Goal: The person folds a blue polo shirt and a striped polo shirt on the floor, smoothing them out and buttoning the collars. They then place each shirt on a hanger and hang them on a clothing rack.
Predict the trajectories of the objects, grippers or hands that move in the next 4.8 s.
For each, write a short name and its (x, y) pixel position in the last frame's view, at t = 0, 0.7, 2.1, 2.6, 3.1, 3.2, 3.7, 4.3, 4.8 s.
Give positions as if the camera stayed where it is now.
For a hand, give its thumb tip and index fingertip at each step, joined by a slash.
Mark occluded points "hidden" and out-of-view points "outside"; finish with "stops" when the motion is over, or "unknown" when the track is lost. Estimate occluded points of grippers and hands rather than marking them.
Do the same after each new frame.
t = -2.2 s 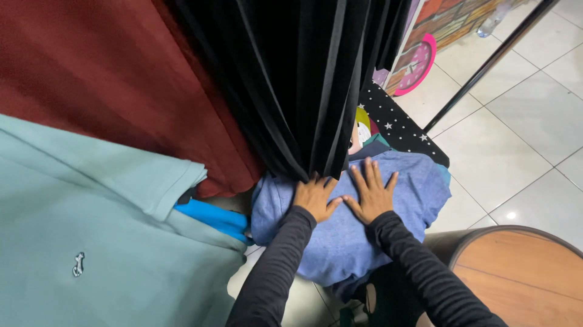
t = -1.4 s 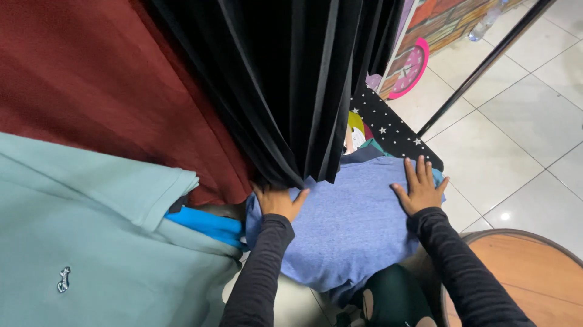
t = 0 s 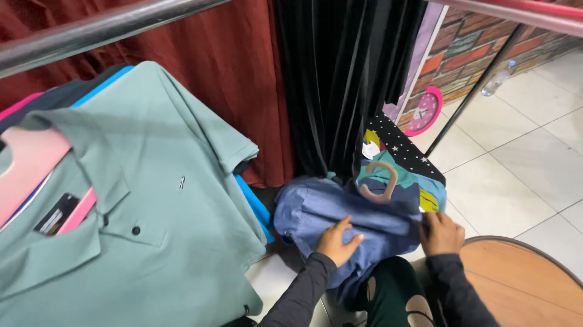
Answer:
blue polo shirt on a hanger: (355, 232) (337, 255) (365, 269) (365, 255) (361, 223) (359, 224) (363, 216) (369, 210) (369, 210)
left hand: (360, 239)/(348, 216) (320, 239)/(299, 229) (294, 245)/(299, 235) (292, 238)/(300, 228) (317, 170)/(308, 164) (316, 171)/(306, 165) (331, 195)/(315, 180) (367, 203)/(360, 180) (370, 196)/(361, 178)
right hand: (421, 223)/(427, 215) (339, 286)/(337, 268) (473, 254)/(472, 238) (458, 253)/(454, 239) (424, 182)/(427, 173) (415, 178)/(419, 170) (402, 182)/(409, 174) (378, 192)/(400, 175) (394, 178)/(417, 162)

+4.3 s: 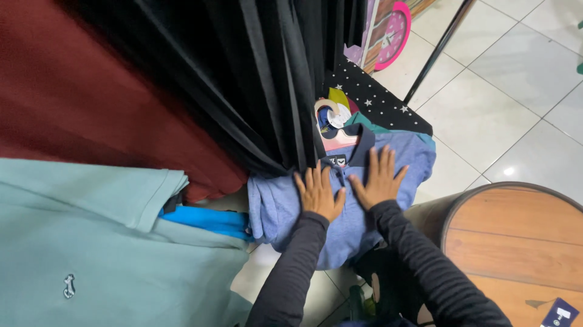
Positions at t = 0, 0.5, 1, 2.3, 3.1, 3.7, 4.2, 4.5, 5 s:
left hand: (342, 191)/(328, 168) (344, 183)/(328, 165) (336, 177)/(336, 163) (338, 175)/(339, 165) (342, 189)/(341, 183) (340, 191)/(340, 185) (337, 192)/(336, 188) (336, 193)/(333, 189) (337, 182)/(338, 177)
right hand: (351, 175)/(371, 148) (366, 153)/(387, 126) (355, 174)/(373, 150) (358, 188)/(362, 186) (350, 191)/(352, 185) (344, 193)/(348, 190) (343, 194)/(346, 191) (344, 192)/(345, 191) (349, 177)/(350, 175)

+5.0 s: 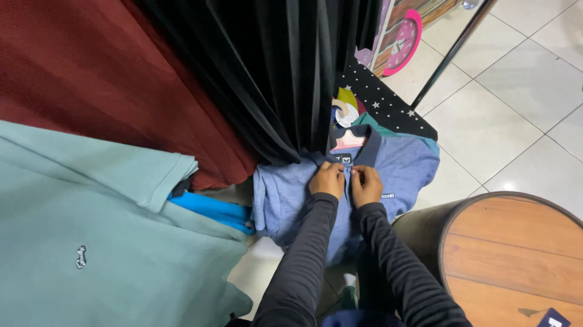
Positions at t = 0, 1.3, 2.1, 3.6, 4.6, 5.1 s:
left hand: (340, 175)/(342, 170) (341, 170)/(337, 163) (323, 162)/(313, 156) (328, 168)/(307, 156) (326, 172)/(304, 155) (318, 197)/(295, 169)
right hand: (352, 171)/(354, 169) (347, 170)/(349, 168) (350, 170)/(353, 169) (343, 157)/(357, 132) (338, 184)/(363, 157) (341, 182)/(365, 155)

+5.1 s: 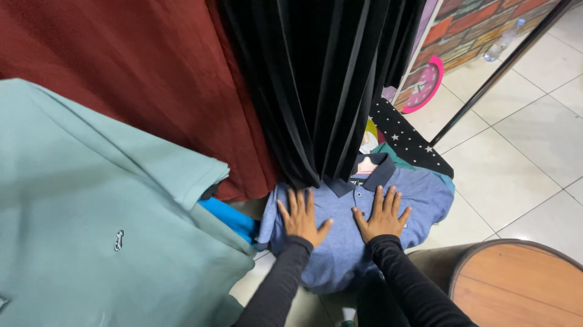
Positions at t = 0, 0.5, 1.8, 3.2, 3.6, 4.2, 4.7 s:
left hand: (330, 221)/(310, 191) (329, 226)/(305, 200) (349, 217)/(327, 190) (351, 220)/(331, 193) stops
right hand: (354, 209)/(380, 186) (353, 210)/(379, 187) (357, 207)/(381, 185) (373, 181)/(381, 164) (381, 195)/(405, 176) (354, 223)/(374, 195) (391, 183)/(396, 163)

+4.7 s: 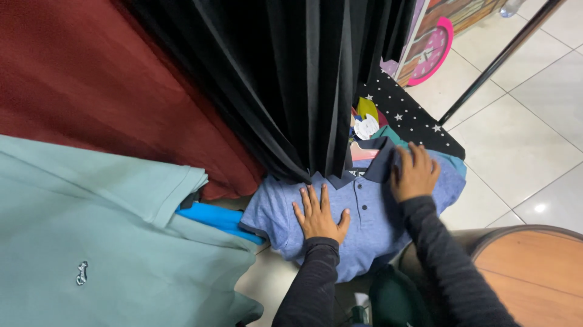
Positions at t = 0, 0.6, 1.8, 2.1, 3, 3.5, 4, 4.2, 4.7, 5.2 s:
blue polo shirt on a hanger: (357, 213) (354, 231) outside outside hidden outside outside hidden hidden outside
left hand: (346, 210)/(324, 185) (343, 217)/(324, 191) (283, 319)/(261, 320) outside outside outside/(101, 239) unknown
right hand: (390, 168)/(395, 148) (396, 189)/(403, 171) (463, 264)/(451, 247) (425, 254)/(412, 240) (234, 164)/(228, 145) (212, 30)/(195, 48) (248, 33)/(222, 48) (218, 75)/(208, 96) (211, 66)/(200, 81) (183, 75)/(178, 83)

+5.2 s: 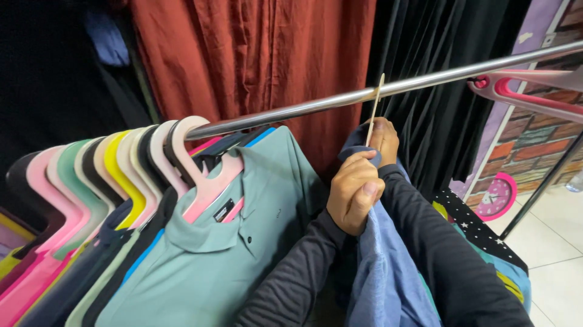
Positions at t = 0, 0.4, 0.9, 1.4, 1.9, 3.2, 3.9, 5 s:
blue polo shirt on a hanger: (383, 271) (366, 271) (355, 273) (328, 277) (301, 277) (264, 268) (256, 269) (252, 256)
left hand: (375, 182)/(369, 202) (349, 191)/(347, 209) (326, 198)/(328, 214) (289, 209)/(293, 227) (245, 227)/(260, 235) (229, 220)/(205, 215) (209, 210)/(190, 213) (225, 291)/(229, 253)
right hand: (380, 122)/(365, 127) (365, 119)/(350, 122) (349, 121)/(335, 123) (318, 126)/(305, 131) (291, 133)/(280, 134) (266, 149)/(259, 145) (272, 137)/(266, 136) (251, 220)/(270, 181)

